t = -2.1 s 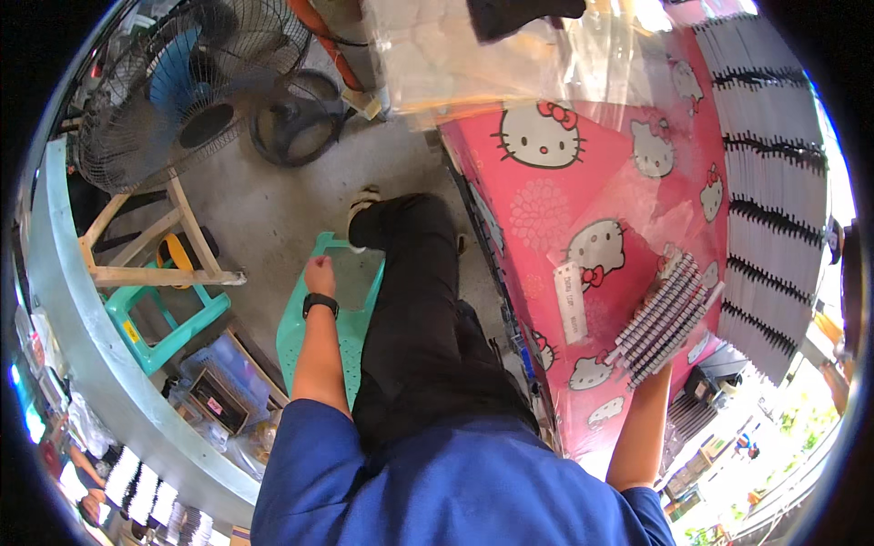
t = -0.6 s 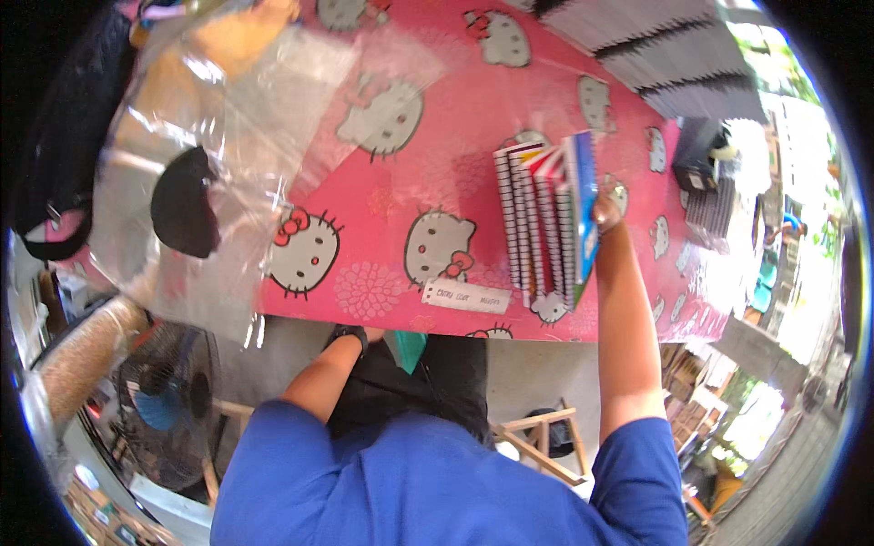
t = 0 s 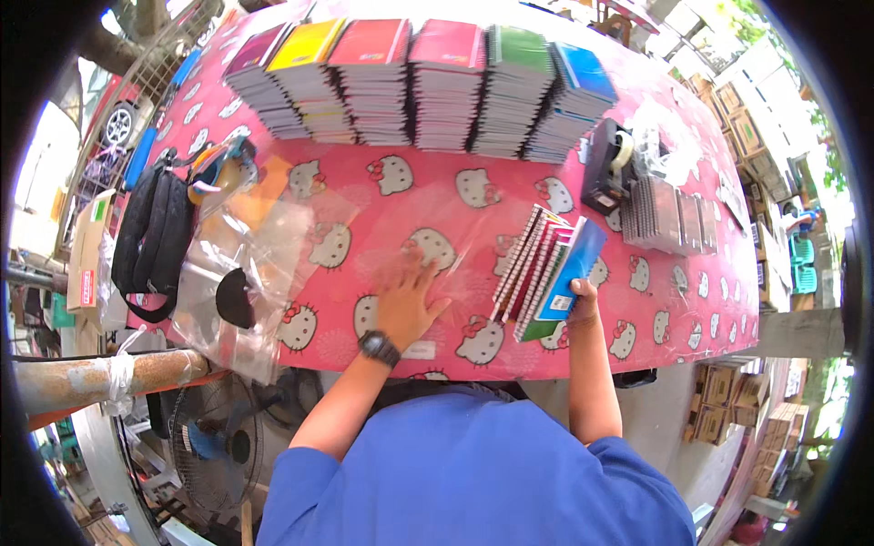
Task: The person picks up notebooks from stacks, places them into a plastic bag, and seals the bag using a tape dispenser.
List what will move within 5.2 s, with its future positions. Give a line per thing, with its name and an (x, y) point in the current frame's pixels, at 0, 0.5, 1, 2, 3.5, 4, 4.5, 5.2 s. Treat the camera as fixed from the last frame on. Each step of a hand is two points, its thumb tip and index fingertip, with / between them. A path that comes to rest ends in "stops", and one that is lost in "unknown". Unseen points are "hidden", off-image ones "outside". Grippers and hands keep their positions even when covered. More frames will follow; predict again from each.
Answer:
bundle of spiral notebooks with blue top cover: (549, 273) (472, 270) (446, 265) (435, 246) stops
clear plastic wrapping sheet: (437, 259) (437, 259) (437, 259) (456, 250) (437, 257) (435, 256) (431, 262) (430, 264)
left hand: (444, 299)/(432, 260) (457, 313)/(426, 221) (437, 293)/(429, 231) (433, 243)/(402, 232) (434, 261)/(417, 228) (409, 240)/(419, 242) (403, 239)/(401, 228) (414, 253)/(412, 256)
right hand: (569, 284)/(545, 253) (472, 309)/(500, 247) (449, 297)/(466, 241) (519, 265)/(528, 262) (451, 254)/(459, 248) (448, 252)/(460, 219) (431, 258)/(445, 219) (436, 266)/(449, 224)

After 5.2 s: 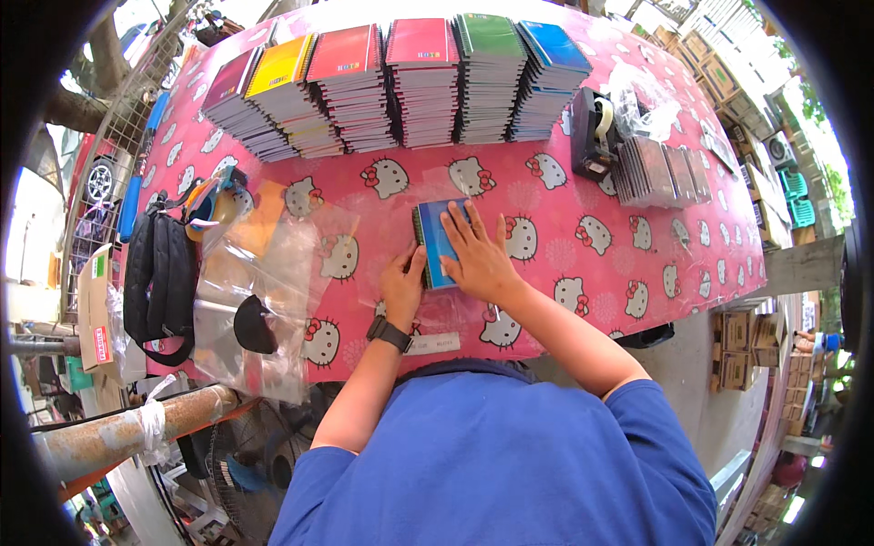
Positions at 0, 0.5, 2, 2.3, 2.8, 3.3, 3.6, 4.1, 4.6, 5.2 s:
bundle of spiral notebooks with blue top cover: (442, 244) (440, 243) (449, 245) (447, 250) (449, 247) (446, 244) (445, 243) (448, 245) (451, 240) (464, 247)
clear plastic wrapping sheet: (436, 257) (418, 251) (449, 249) (443, 251) (451, 254) (449, 251) (447, 249) (449, 252) (452, 245) (465, 234)
left hand: (420, 248)/(418, 252) (371, 261)/(351, 247) (436, 263)/(425, 219) (441, 268)/(434, 222) (464, 268)/(459, 210) unknown
right hand: (444, 257)/(449, 214) (442, 255)/(446, 213) (469, 284)/(450, 232) (450, 288)/(449, 223) (442, 292)/(458, 202) (601, 143)/(615, 148) (599, 166)/(612, 167) (461, 211)/(469, 207) (489, 265)/(497, 248) (473, 281)/(489, 225)

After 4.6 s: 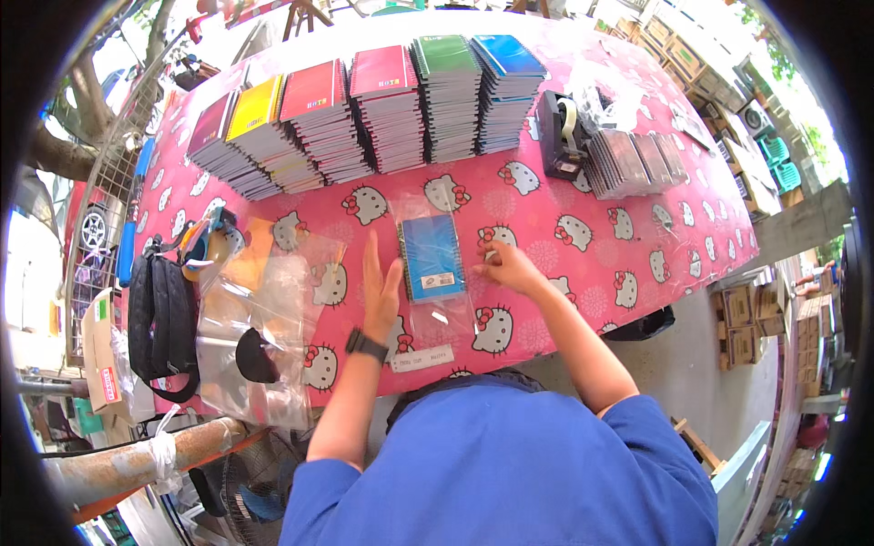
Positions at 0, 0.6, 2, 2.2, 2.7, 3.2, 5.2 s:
bundle of spiral notebooks with blue top cover: (433, 257) (444, 262) (443, 270) (442, 272) stops
left hand: (412, 273)/(391, 237) (455, 298)/(420, 240) (411, 314)/(423, 273) (417, 325)/(435, 285) (427, 326)/(442, 290) (427, 325)/(440, 290) (443, 295)/(438, 269)
right hand: (473, 277)/(480, 260) (457, 293)/(466, 237) (490, 324)/(448, 295) (487, 326)/(447, 296) (495, 201)/(489, 208) (564, 141)/(567, 150) (454, 298)/(457, 276)

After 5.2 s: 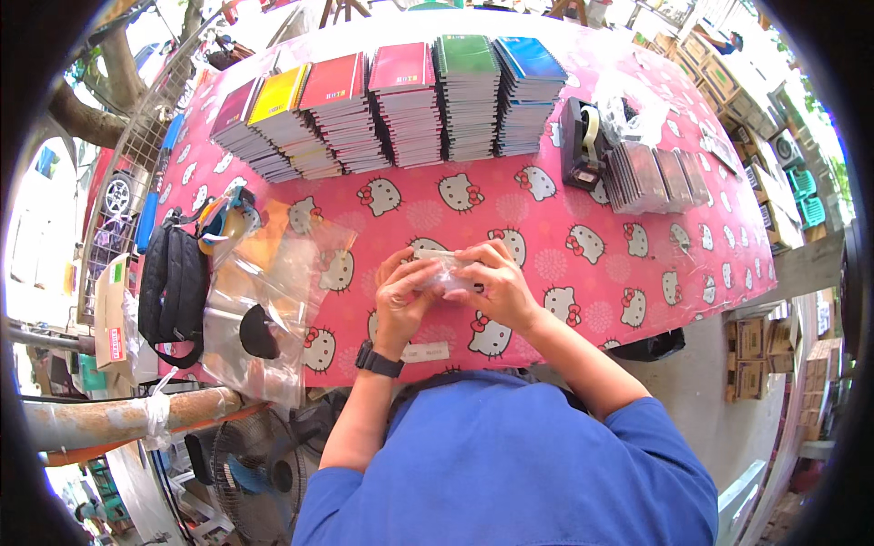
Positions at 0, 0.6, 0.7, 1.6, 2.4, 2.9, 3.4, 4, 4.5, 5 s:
bundle of spiral notebooks with blue top cover: (445, 276) (444, 278) (439, 283) (443, 280) (452, 280) (480, 274) (463, 282) stops
clear plastic wrapping sheet: (445, 273) (444, 277) (439, 282) (443, 279) (452, 280) (482, 260) (464, 275) (463, 272) (463, 281) (468, 274)
left hand: (444, 292)/(441, 266) (477, 321)/(459, 276) (473, 326)/(454, 279) (475, 322)/(459, 274) (456, 307)/(472, 245) (488, 311)/(448, 224) (476, 332)/(429, 241) (408, 305)/(410, 290) (436, 328)/(465, 292) (446, 334)/(467, 294)
right hand: (453, 297)/(459, 275) (467, 239)/(469, 240) (523, 189)/(522, 189) (507, 188)/(506, 197) (500, 264)/(510, 269) (486, 309)/(491, 253) (475, 327)/(476, 250) (494, 320)/(476, 295) (501, 336)/(469, 310) (599, 159)/(603, 162)

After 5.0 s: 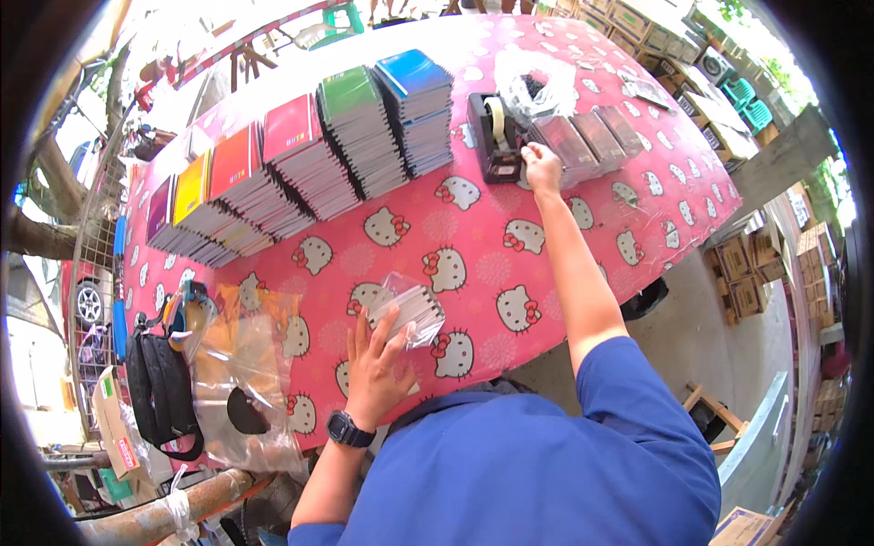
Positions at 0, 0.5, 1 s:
right hand: (509, 147)/(515, 147) (501, 174)/(503, 178) (397, 315)/(408, 311)

